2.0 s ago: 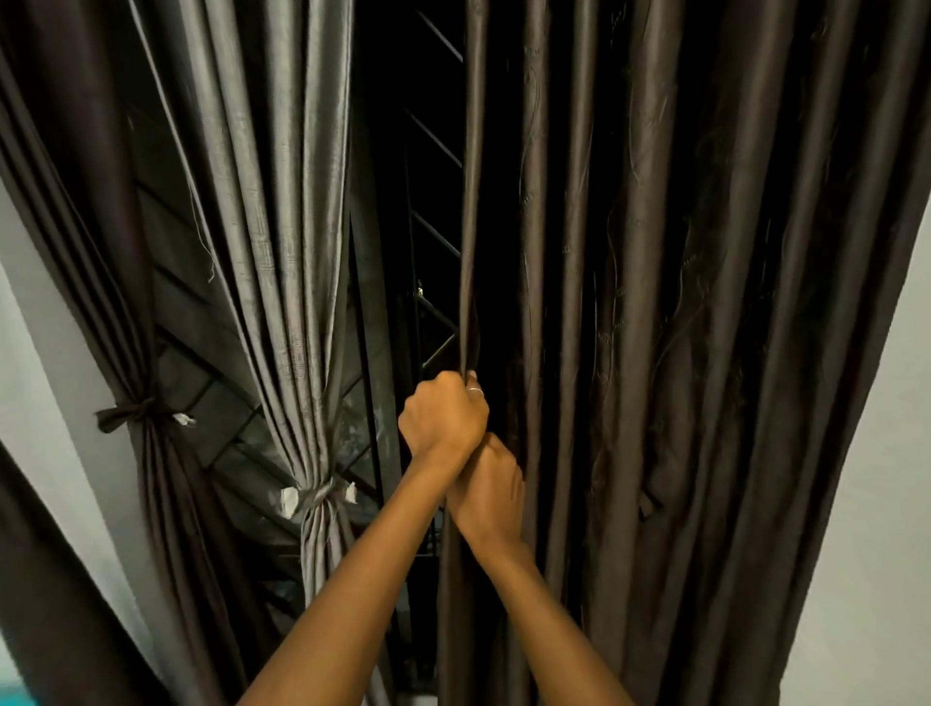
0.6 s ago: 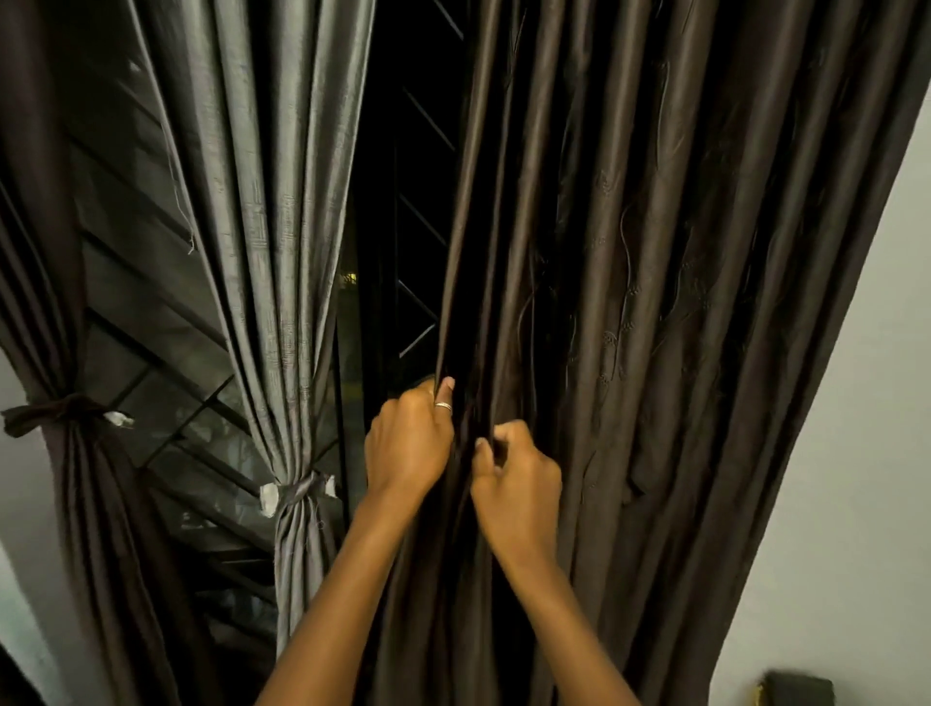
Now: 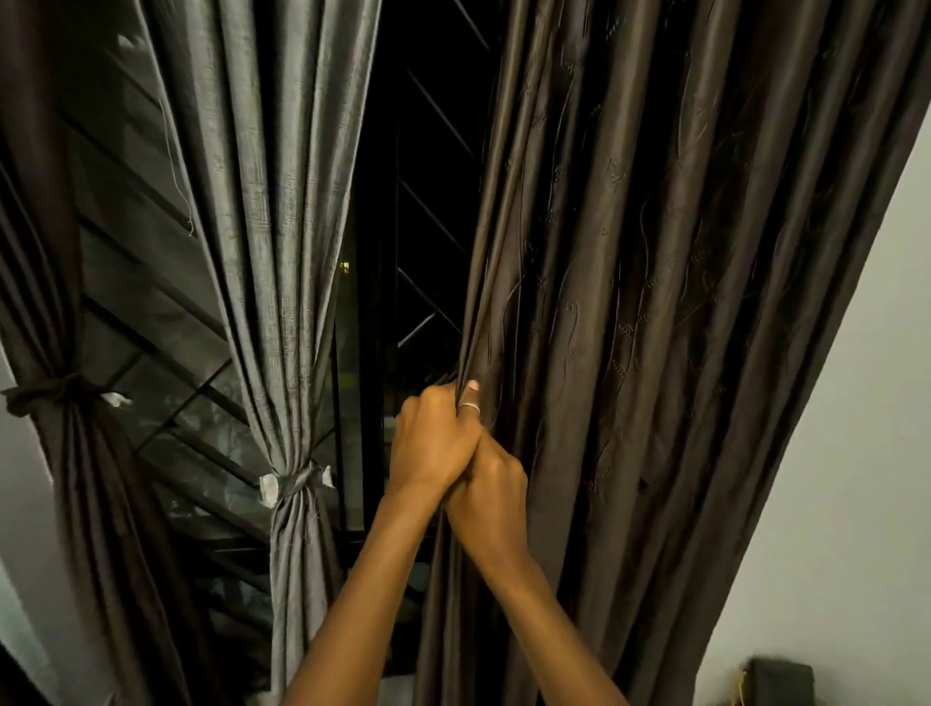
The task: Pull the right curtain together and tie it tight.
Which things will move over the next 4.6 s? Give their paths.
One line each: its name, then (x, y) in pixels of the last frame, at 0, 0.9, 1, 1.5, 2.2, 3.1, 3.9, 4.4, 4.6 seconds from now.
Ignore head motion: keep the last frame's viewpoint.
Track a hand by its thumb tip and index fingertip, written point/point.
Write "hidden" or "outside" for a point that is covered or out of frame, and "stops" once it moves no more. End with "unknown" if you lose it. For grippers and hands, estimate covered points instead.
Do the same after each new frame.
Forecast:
dark brown curtain panel: (538, 349) (532, 355) (534, 355) (545, 364) (561, 380) (543, 369) (523, 382) stops
left hand: (477, 377)/(476, 418) (442, 376)/(446, 409) (440, 374)/(443, 411) (464, 381)/(468, 421) (474, 374)/(475, 415) (473, 385)/(470, 425) (504, 400)/(490, 439) (510, 428)/(510, 449) (512, 466)/(510, 411)
right hand: (453, 454)/(448, 447) (568, 382)/(596, 365) (555, 405)/(563, 398) (469, 423)/(467, 430) (469, 438)/(466, 432) (557, 447)/(571, 444) (474, 455)/(475, 444) (475, 384)/(504, 390) (517, 394)/(522, 436)

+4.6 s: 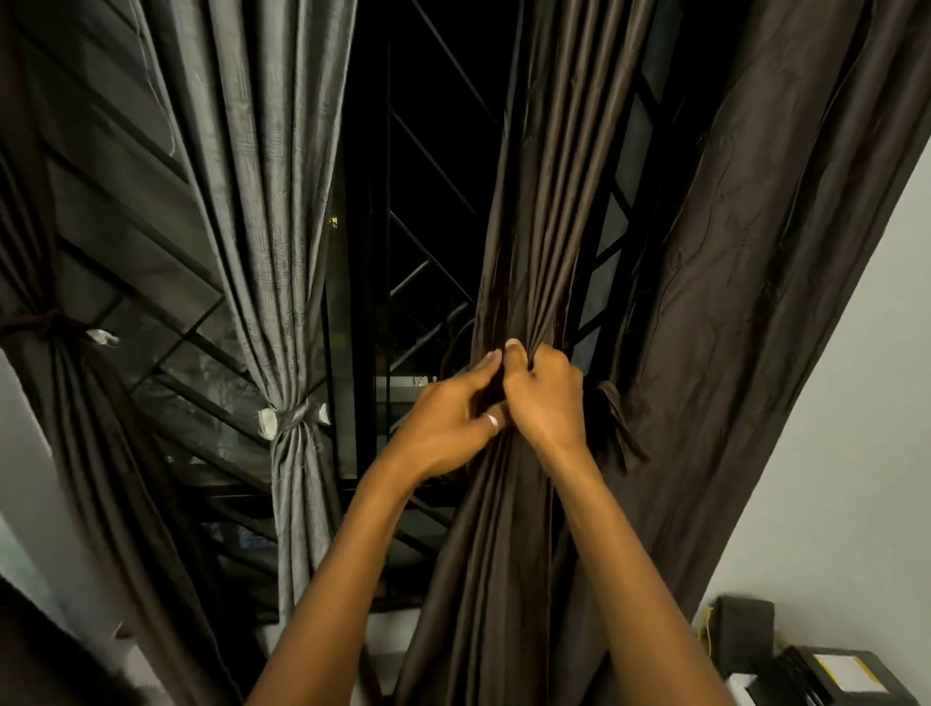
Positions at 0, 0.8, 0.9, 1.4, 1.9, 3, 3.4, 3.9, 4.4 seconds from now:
dark brown curtain panel: (524, 328) (521, 333) (522, 333) (527, 330) (520, 348) (526, 367) (505, 423) (508, 403) (530, 352)
brown fabric tieback: hidden hidden hidden hidden hidden (593, 415) (507, 384) (532, 363) (522, 406)
left hand: (507, 409)/(506, 356) (458, 359)/(467, 342) (497, 334)/(510, 357) (510, 323)/(494, 330) (512, 342)/(513, 340) (496, 361)/(463, 362) (487, 381)/(445, 371) (480, 348)/(508, 408) (540, 368)/(534, 392)
right hand: (514, 337)/(519, 379) (521, 349)/(527, 393) (516, 353)/(520, 392) (500, 429)/(487, 383) (552, 320)/(538, 319) (591, 384)/(581, 385) (537, 372)/(514, 364) (536, 368)/(523, 356) (547, 358)/(552, 367)

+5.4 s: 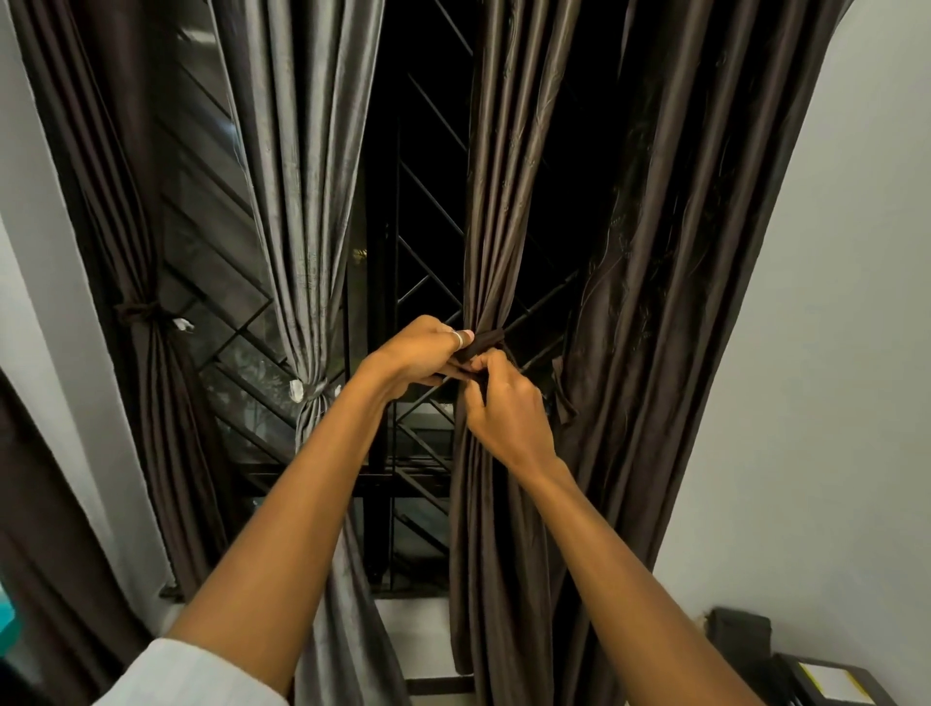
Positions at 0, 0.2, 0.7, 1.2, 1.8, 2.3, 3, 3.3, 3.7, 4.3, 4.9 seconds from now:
dark brown curtain panel: (484, 320) (487, 318) (490, 311) (469, 299) (469, 301) (484, 313) (482, 306) (483, 307) (476, 317) (475, 324) (494, 336)
brown fabric tieback: (482, 345) (485, 344) (484, 347) (467, 336) (471, 332) (482, 346) (479, 340) (475, 344) (472, 348) (473, 348) (486, 323)
left hand: (470, 335)/(475, 359) (477, 328)/(466, 358) (480, 331)/(480, 346) (454, 325)/(464, 340) (464, 320)/(451, 337) (473, 323)/(463, 345) (472, 318)/(466, 339) (466, 321)/(467, 341) (461, 323)/(454, 331) (442, 333)/(431, 336) (447, 356)/(440, 359)
right hand: (473, 382)/(476, 367) (479, 381)/(482, 376) (506, 344)/(499, 335) (473, 308)/(480, 307) (473, 311)/(475, 313) (474, 369)/(491, 350) (479, 346)/(490, 333) (496, 353)/(492, 344) (491, 351)/(497, 354) (517, 354)/(521, 359) (506, 359)/(513, 370)

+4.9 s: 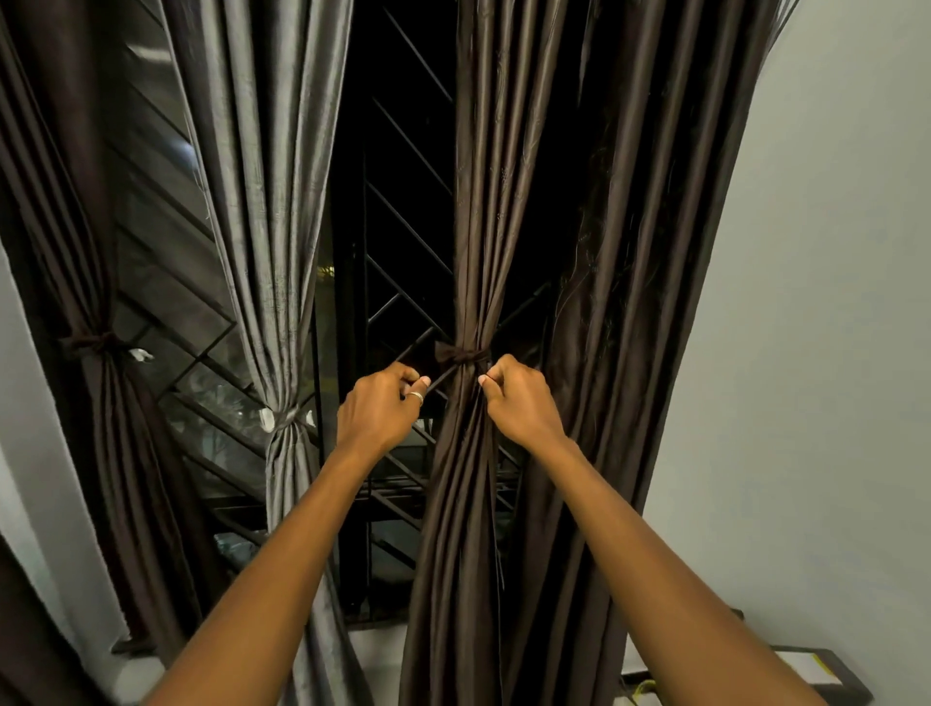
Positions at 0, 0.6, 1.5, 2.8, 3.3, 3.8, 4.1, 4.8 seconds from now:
dark brown curtain panel: (618, 349) (618, 349) (675, 350) (629, 356) (635, 351) (648, 351) (647, 354) (639, 353)
left hand: (425, 376)/(417, 379) (503, 412)/(498, 410) (550, 340)/(536, 354) (504, 370)/(500, 377) (506, 371)/(502, 379) (535, 373)/(538, 391) (546, 365)/(545, 398) (546, 368)/(549, 392)
right hand: (484, 376)/(491, 386) (556, 418)/(556, 408) (572, 345)/(579, 337) (607, 308)/(609, 294) (614, 357)/(622, 358) (555, 387)/(556, 397) (551, 389)/(547, 400) (547, 412)/(542, 411)

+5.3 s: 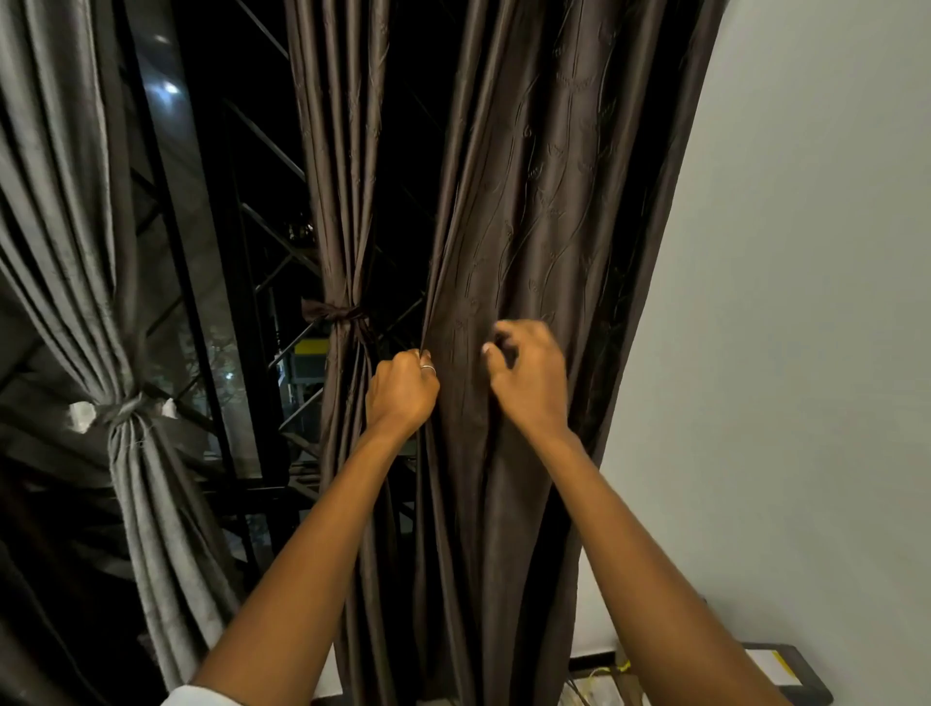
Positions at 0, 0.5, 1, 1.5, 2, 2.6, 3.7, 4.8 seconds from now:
dark brown curtain panel: (521, 349) (520, 353) (537, 358) (537, 354) (545, 356) (541, 355) (493, 347) (501, 357)
left hand: (423, 352)/(423, 380) (422, 352)/(421, 380) (450, 359)/(450, 385) (462, 351)/(463, 398) (469, 361)/(464, 391) (452, 363)/(446, 398) (469, 367)/(467, 399) (466, 373)/(440, 356)
right hand: (486, 347)/(497, 325) (553, 353)/(558, 366) (463, 402)/(458, 406) (447, 397)/(450, 389) (455, 410)/(455, 399) (587, 322)/(635, 300) (461, 394)/(461, 386) (500, 412)/(495, 392)

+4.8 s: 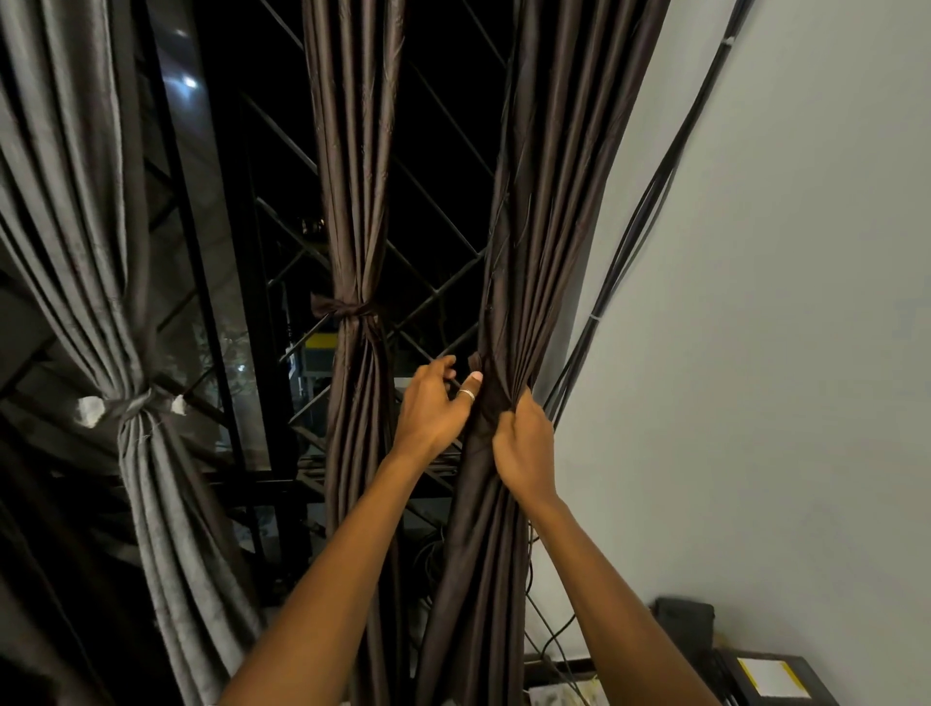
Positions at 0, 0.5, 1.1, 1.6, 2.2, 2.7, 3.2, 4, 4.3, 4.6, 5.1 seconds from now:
dark brown curtain panel: (512, 357) (507, 360) (510, 351) (500, 351) (505, 352) (510, 356) (480, 353) (468, 352) stops
brown fabric tieback: (477, 364) (462, 372) hidden hidden (577, 424) (556, 414) (466, 418) (443, 412) (443, 412) (458, 409) (450, 400)
left hand: (476, 373)/(450, 354) (458, 371)/(465, 358) (539, 365)/(507, 364) (482, 366)/(468, 370) (481, 381)/(486, 383) (475, 368)/(475, 367) (463, 368)/(434, 363) (473, 370)/(468, 396) (459, 341)/(437, 400) (458, 342)/(451, 398) (468, 367)/(458, 400)
right hand: (509, 413)/(505, 392) (508, 414)/(498, 395) (467, 417)/(461, 406) (550, 395)/(536, 386) (542, 373)/(529, 396) (557, 389)/(542, 388) (485, 392)/(488, 381) (471, 392)/(459, 384) (469, 393)/(458, 383) (481, 388)/(469, 379) (460, 414)/(465, 368)

